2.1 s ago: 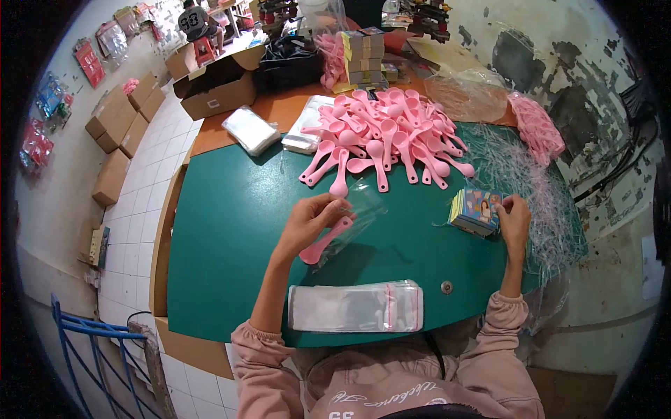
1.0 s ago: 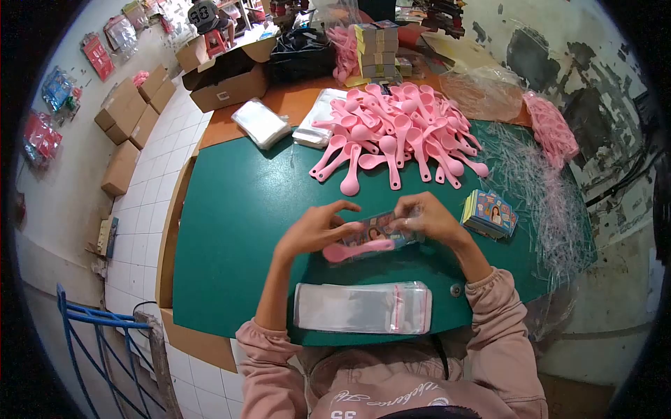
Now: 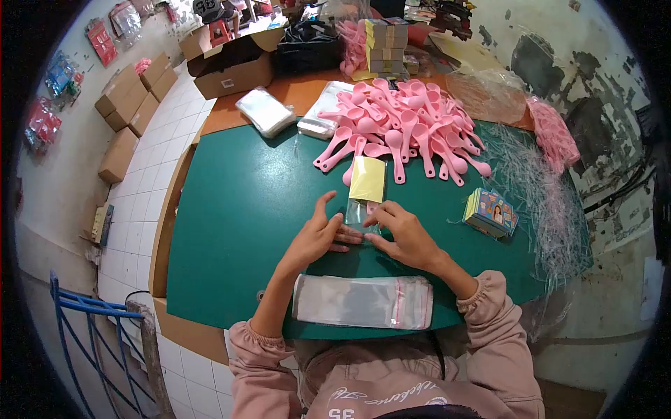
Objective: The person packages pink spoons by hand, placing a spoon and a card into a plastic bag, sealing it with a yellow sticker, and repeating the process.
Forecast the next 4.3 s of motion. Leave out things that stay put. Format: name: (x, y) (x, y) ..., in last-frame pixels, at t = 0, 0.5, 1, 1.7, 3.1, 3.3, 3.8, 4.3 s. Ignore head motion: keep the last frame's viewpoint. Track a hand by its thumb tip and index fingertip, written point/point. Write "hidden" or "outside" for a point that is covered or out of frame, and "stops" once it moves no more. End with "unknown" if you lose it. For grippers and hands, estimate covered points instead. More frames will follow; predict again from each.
pink plastic spoon: (371, 205) hidden hidden (379, 224) (387, 214) stops
printed card with yellow back: (367, 179) (370, 185) (371, 200) (369, 200) stops
clear plastic bag: (365, 197) (370, 201) (373, 214) (372, 221) (372, 202) stops
left hand: (339, 214)/(335, 197) (352, 219)/(350, 197) (359, 226)/(351, 194) (361, 226)/(362, 206) (369, 234)/(364, 232) (369, 232)/(362, 233) (368, 225)/(359, 221) (366, 228)/(359, 205)
right hand: (370, 239)/(368, 224) (368, 248)/(372, 238) (370, 269)/(374, 261) (511, 177)/(512, 154) (401, 216)/(403, 219) (400, 216)/(404, 214) (399, 217)/(394, 210) (398, 223)/(389, 200)

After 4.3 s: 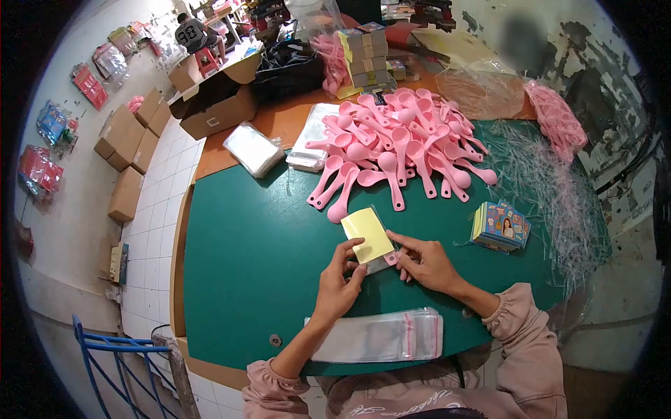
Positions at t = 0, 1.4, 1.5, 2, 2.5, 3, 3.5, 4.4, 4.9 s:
pink plastic spoon: (393, 180) (420, 187) (414, 194) (410, 224) (405, 233) (401, 240) (402, 233) (361, 280) (346, 274)
clear plastic bag: (375, 336) (375, 339) (377, 337) (370, 287) (365, 276) (374, 271) (374, 270) (368, 270) (366, 259)
left hand: (366, 266)/(357, 242) (394, 327)/(395, 306) (395, 319)/(395, 302) (378, 265)/(374, 260) (374, 260)/(366, 237) (374, 259)/(370, 238) (372, 257)/(366, 236) (380, 233)/(390, 247) (367, 238)/(380, 242)
right hand: (399, 257)/(388, 233) (432, 204)/(430, 193) (431, 206)/(428, 194) (431, 213)/(427, 210) (426, 220)/(425, 217) (421, 225)/(421, 223) (424, 222)/(424, 220) (412, 259)/(396, 246) (525, 212)/(535, 201)

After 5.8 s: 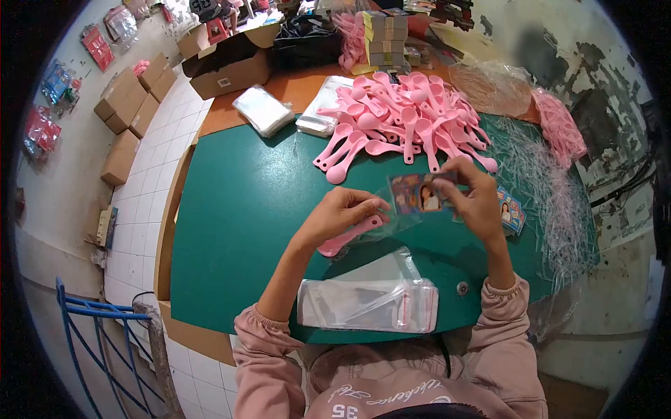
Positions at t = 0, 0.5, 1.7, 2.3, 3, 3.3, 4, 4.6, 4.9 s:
pink plastic spoon: (349, 236) (356, 252) hidden hidden (392, 217) stops
printed card with yellow back: (421, 193) (402, 229) (383, 180) (381, 196) (384, 190) (379, 189) (384, 189) (378, 192) (376, 193)
clear plastic bag: (367, 222) (376, 240) (383, 200) (381, 210) (383, 206) (379, 206) (385, 197) (380, 197) (377, 197)
left hand: (380, 201)/(386, 211) (391, 223)/(393, 221) (362, 220)/(355, 202) (368, 227)/(364, 203) (376, 238)/(365, 195) (377, 249)/(365, 195) (370, 231)/(371, 218) (374, 229)/(367, 226) (370, 228)/(360, 222)
right hand: (436, 186)/(440, 179) (400, 221)/(408, 209) (387, 249)/(383, 229) (374, 263)/(376, 253) (509, 177)/(509, 157) (392, 238)/(388, 205) (404, 226)/(408, 218) (402, 214)/(409, 212) (399, 216)/(408, 214)

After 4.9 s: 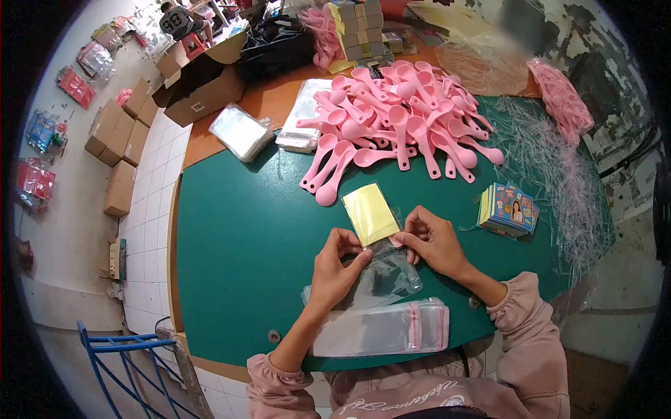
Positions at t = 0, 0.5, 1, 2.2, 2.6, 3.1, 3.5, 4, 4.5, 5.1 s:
pink plastic spoon: (425, 146) (425, 146) (425, 146) (429, 172) (424, 221) (407, 234) (395, 248) (362, 279) (356, 282) (357, 283)
printed card with yellow back: (515, 207) (515, 207) (515, 207) (515, 207) (515, 207) (515, 207) (515, 207) (512, 205) (466, 211) (418, 250)
clear plastic bag: (372, 282) (372, 282) (372, 282) (365, 281) (362, 254) (369, 252) (383, 257) (377, 255) (373, 268) (383, 270)
left hand: (369, 252)/(356, 247) (370, 252)/(360, 235) (359, 238)/(340, 217) (377, 264)/(372, 237) (375, 249)/(374, 238) (378, 246)/(376, 224) (398, 237)/(408, 243) (373, 231)/(393, 232) (384, 239)/(400, 240) (393, 252)/(401, 241)
right hand: (398, 237)/(408, 231) (399, 236)/(398, 216) (398, 242)/(392, 224) (452, 172)/(448, 162) (450, 195)/(440, 190) (426, 218)/(420, 206) (427, 217)/(426, 194) (527, 208)/(536, 200) (491, 210)/(493, 200) (437, 245)/(444, 229)

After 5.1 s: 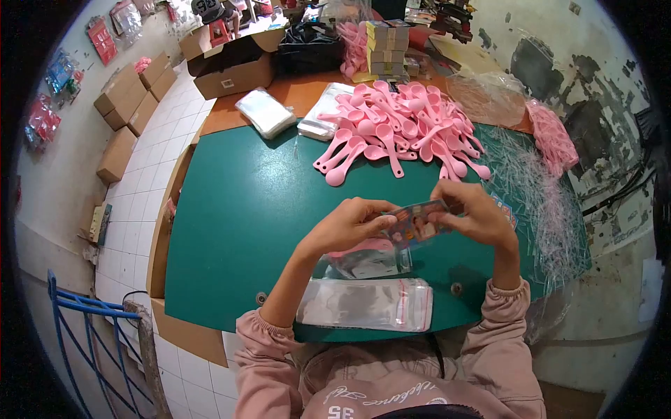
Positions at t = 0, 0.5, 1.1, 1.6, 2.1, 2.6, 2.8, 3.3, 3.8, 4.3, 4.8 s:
pink plastic spoon: (359, 246) (385, 227) hidden hidden hidden (378, 217) (382, 208) (392, 216) (387, 221) (387, 219) (251, 189)
printed card with yellow back: (415, 222) (393, 218) (381, 182) (370, 185) (364, 194) (364, 191) (369, 187) (379, 194) (379, 195) (379, 192) (237, 168)
clear plastic bag: (386, 233) (395, 222) (391, 198) (372, 202) (368, 208) (368, 207) (374, 205) (382, 204) (379, 202) (379, 199) (240, 174)
left hand: (395, 220)/(400, 217) (372, 233)/(379, 203) (362, 211)/(344, 184) (353, 226)/(347, 207) (366, 228)/(370, 207) (364, 227)/(376, 223) (362, 221)/(376, 220) (368, 236)/(368, 220) (367, 231)/(361, 230) (367, 223)/(364, 220) (232, 200)/(224, 179)
right hand: (432, 217)/(438, 206) (408, 219)/(413, 212) (402, 210)/(402, 192) (374, 250)/(373, 236) (373, 259)/(376, 248) (520, 173)/(523, 159) (400, 241)/(397, 207) (401, 226)/(404, 220) (399, 219)/(402, 222) (399, 217)/(400, 213) (396, 176)/(404, 158)

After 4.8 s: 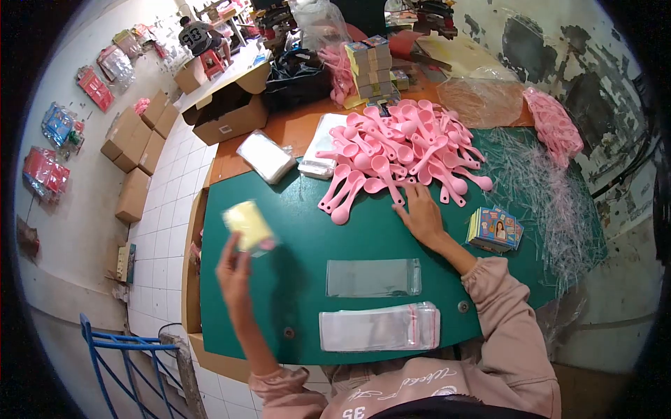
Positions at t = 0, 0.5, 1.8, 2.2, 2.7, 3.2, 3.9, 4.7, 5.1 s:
pink plastic spoon: (389, 179) (415, 190) (417, 226) (400, 245) (382, 258) (356, 267) (367, 275) (370, 274) (380, 269)
printed card with yellow back: (500, 227) (500, 227) (500, 227) (500, 227) (500, 227) (504, 226) (418, 245) (411, 247) (395, 258)
clear plastic bag: (373, 278) (373, 278) (379, 262) (381, 269) (398, 240) (374, 245) (391, 263) (393, 261) (388, 265)
left hand: (248, 254)/(238, 235) (271, 235)/(259, 220) (379, 249)/(381, 238) (388, 250)/(388, 237) (397, 230)/(408, 240) (371, 225)/(383, 235) (392, 242)/(395, 252) (392, 242)/(400, 236) (395, 249)/(398, 224)
right hand: (396, 206)/(401, 188) (431, 203)/(431, 200) (437, 212)/(449, 202) (419, 229)/(427, 220) (432, 258)/(421, 234) (519, 219)/(528, 212) (421, 233)/(424, 228) (426, 237)/(421, 229) (412, 247)/(406, 235)

